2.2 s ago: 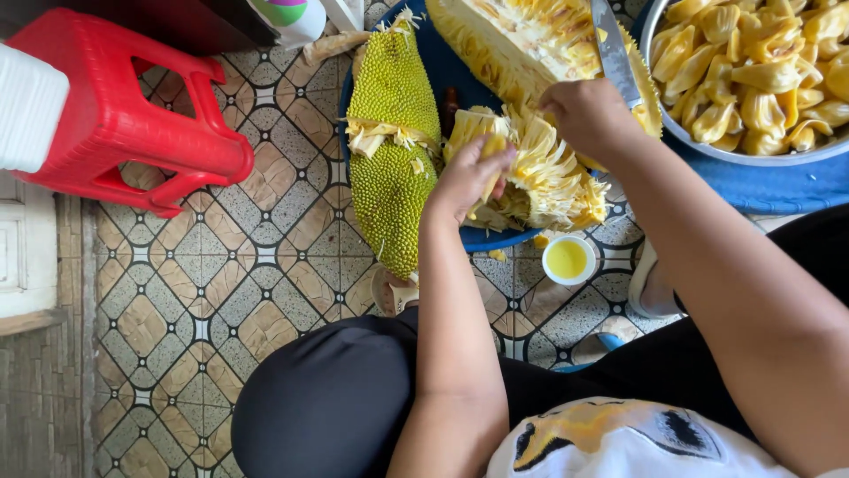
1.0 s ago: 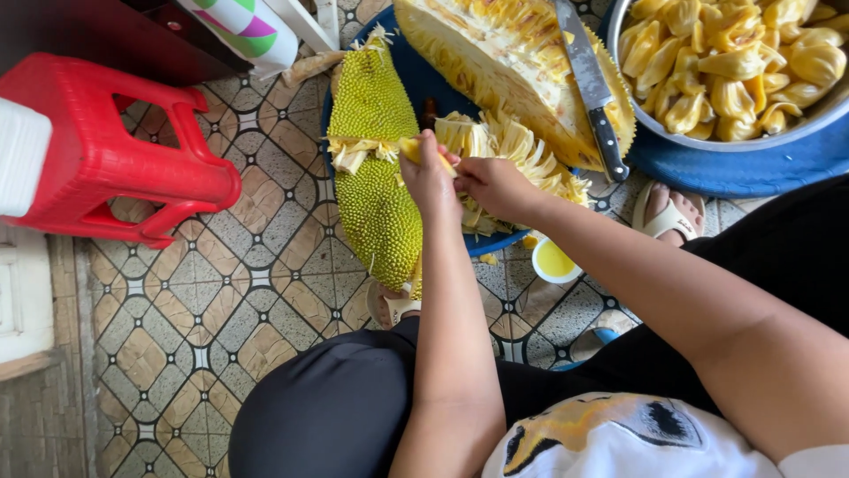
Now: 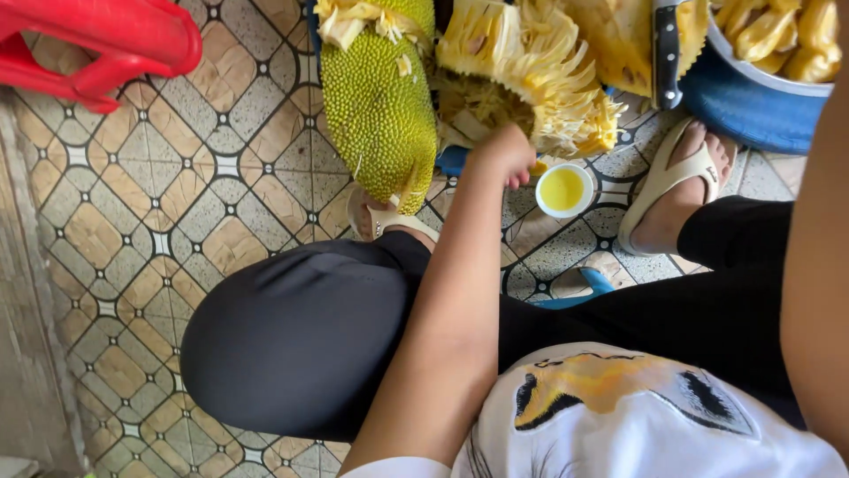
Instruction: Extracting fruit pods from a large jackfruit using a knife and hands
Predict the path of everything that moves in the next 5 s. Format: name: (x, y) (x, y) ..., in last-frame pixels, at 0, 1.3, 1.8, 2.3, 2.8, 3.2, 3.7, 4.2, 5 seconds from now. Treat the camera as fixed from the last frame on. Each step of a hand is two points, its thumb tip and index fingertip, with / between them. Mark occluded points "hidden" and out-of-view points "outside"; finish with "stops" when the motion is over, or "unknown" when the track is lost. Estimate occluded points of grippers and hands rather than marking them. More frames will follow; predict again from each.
yellow jackfruit pod: hidden (688, 22) (695, 25) (695, 17) (539, 111) hidden hidden hidden hidden
small yellow jackfruit piece: (539, 169) (530, 176) (529, 176) (532, 173) (529, 146) (614, 96) (663, 36) hidden hidden
left hand: (531, 151)/(533, 168) (499, 186)/(520, 170) (526, 182)/(515, 189) (531, 179)/(524, 184) (527, 158)/(523, 164) (577, 120)/(573, 115) (463, 103)/(466, 98) (463, 85)/(480, 101) (514, 71)/(482, 98)

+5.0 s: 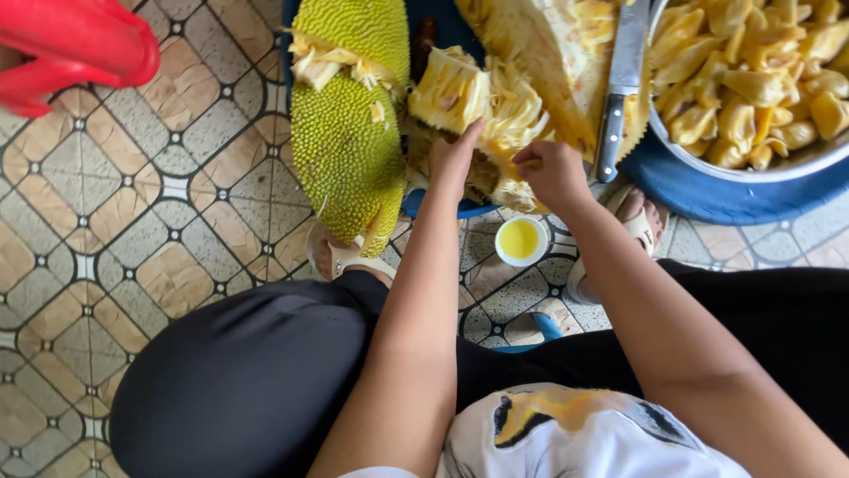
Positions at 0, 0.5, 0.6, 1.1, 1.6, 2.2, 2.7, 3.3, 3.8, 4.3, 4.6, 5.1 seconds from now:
fibrous jackfruit chunk: (488, 119) (491, 130) (490, 132) (486, 118) (492, 132) (480, 130) (498, 121) (500, 117) (496, 140) (487, 133) stops
left hand: (486, 121)/(453, 139) (478, 151)/(469, 161) (476, 156)/(469, 166) (467, 159)/(470, 167) (473, 160)/(475, 163) (475, 159)/(471, 164) (481, 165)/(484, 171) (473, 160)/(478, 165) (474, 161)/(465, 166) (486, 139)/(480, 115) (464, 145)/(471, 128) (462, 150)/(470, 130)
right hand: (517, 171)/(516, 160) (568, 123)/(573, 110) (561, 114)/(565, 100) (409, 115)/(408, 109) (534, 55)/(528, 57) (489, 117)/(489, 105) (409, 124)/(413, 123) (411, 128)/(415, 121) (522, 103)/(523, 91) (498, 142)/(497, 109) (496, 130)/(498, 129) (500, 166)/(514, 151)

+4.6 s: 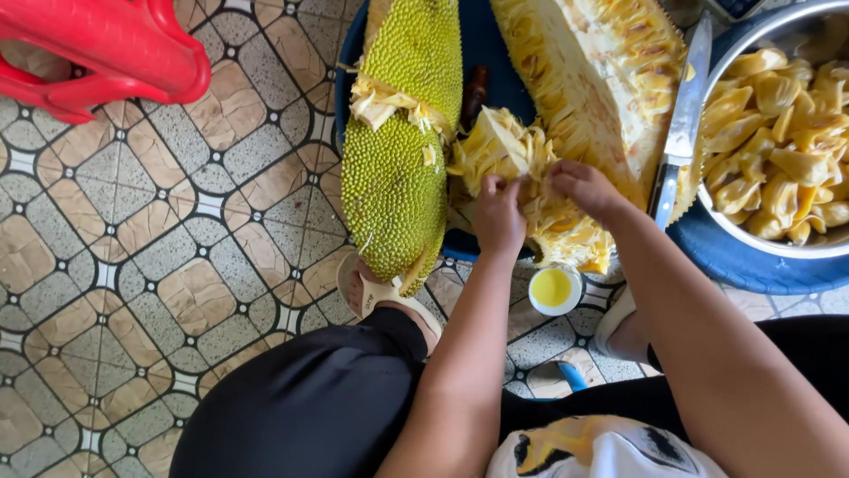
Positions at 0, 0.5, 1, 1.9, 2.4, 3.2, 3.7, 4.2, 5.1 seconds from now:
fibrous jackfruit chunk: (533, 183) (530, 183) (526, 184) (520, 174) (528, 174) (524, 186) (524, 186) (524, 186) (550, 214)
plump yellow jackfruit pod: hidden hidden hidden hidden (547, 211) (665, 158) (619, 162) (618, 184) hidden
left hand: (513, 197)/(522, 182) (510, 201)/(521, 184) (501, 207)/(509, 192) (506, 202)/(516, 186) (509, 186)/(519, 170) (648, 159)/(642, 165) (618, 168)/(630, 155) (628, 205)/(636, 175) (554, 154)/(542, 120)
right hand: (545, 185)/(545, 182) (542, 217)/(555, 202) (522, 224)/(535, 206) (528, 221)/(532, 212) (546, 221)/(554, 201) (662, 142)/(680, 143) (637, 153)/(634, 143) (617, 175)/(628, 173) (831, 185)/outside

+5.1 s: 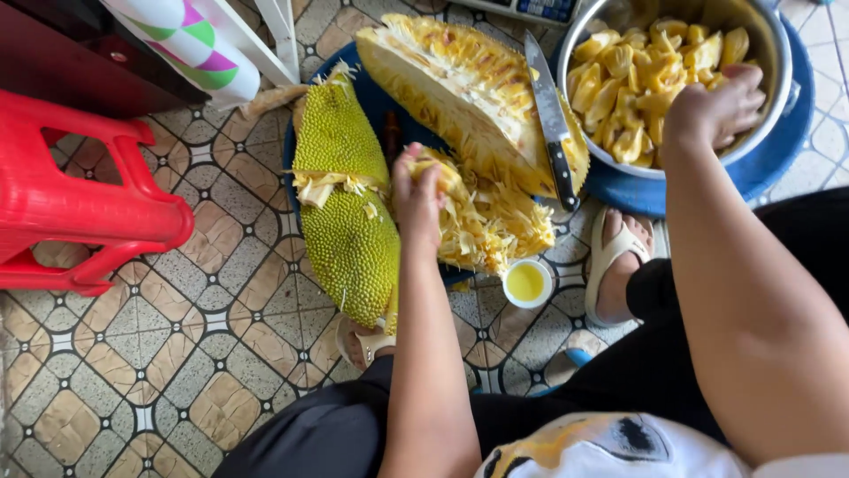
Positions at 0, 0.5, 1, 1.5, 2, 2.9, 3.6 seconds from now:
fibrous jackfruit chunk: (475, 215) (473, 206) (473, 204) (461, 209) (457, 209) (456, 213) (448, 212)
left hand: (437, 166)/(421, 146) (482, 136)/(469, 120) (440, 193)/(423, 192) (443, 209)/(416, 195) (439, 202)/(419, 199) (433, 194)/(415, 199) (434, 238)/(429, 238)
right hand: (665, 104)/(688, 75) (613, 105)/(608, 105) (608, 78)/(602, 75) (469, 193)/(466, 185) (430, 180)/(432, 172) (425, 189)/(411, 188) (424, 174)/(417, 178)

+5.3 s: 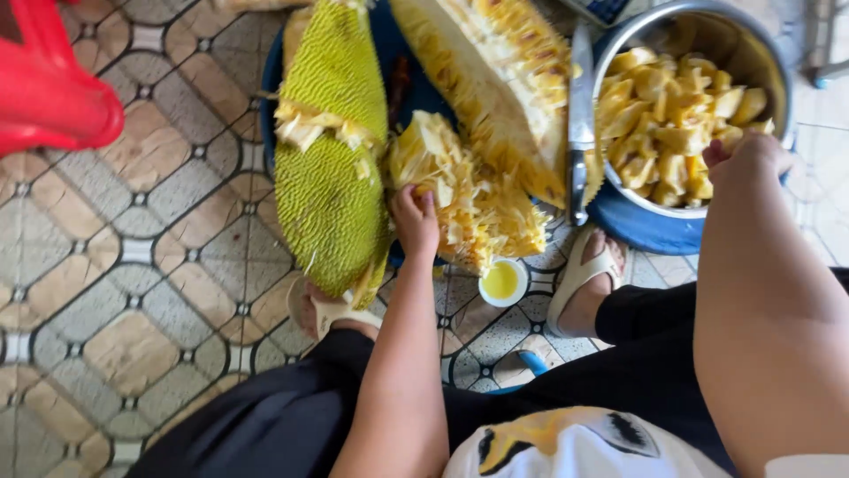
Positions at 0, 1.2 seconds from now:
left hand: (428, 189)/(417, 185) (430, 220)/(417, 215)
right hand: (753, 142)/(760, 131) (430, 210)/(418, 199)

